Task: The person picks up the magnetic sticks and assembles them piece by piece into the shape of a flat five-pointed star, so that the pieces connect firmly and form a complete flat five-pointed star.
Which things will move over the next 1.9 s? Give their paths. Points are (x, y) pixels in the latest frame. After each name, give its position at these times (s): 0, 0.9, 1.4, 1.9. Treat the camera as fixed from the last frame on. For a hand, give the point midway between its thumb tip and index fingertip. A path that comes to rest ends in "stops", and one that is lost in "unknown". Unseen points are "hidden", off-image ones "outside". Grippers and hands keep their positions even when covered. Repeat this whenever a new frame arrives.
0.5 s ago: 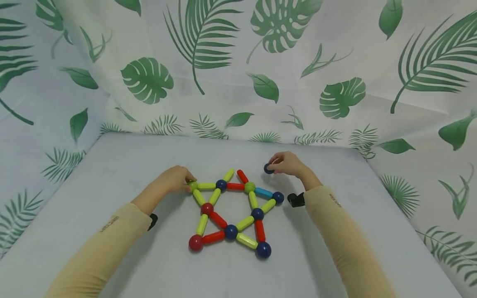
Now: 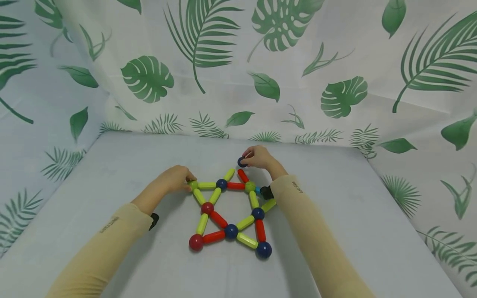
right hand: (250, 160) (245, 166) (247, 164) (276, 176)

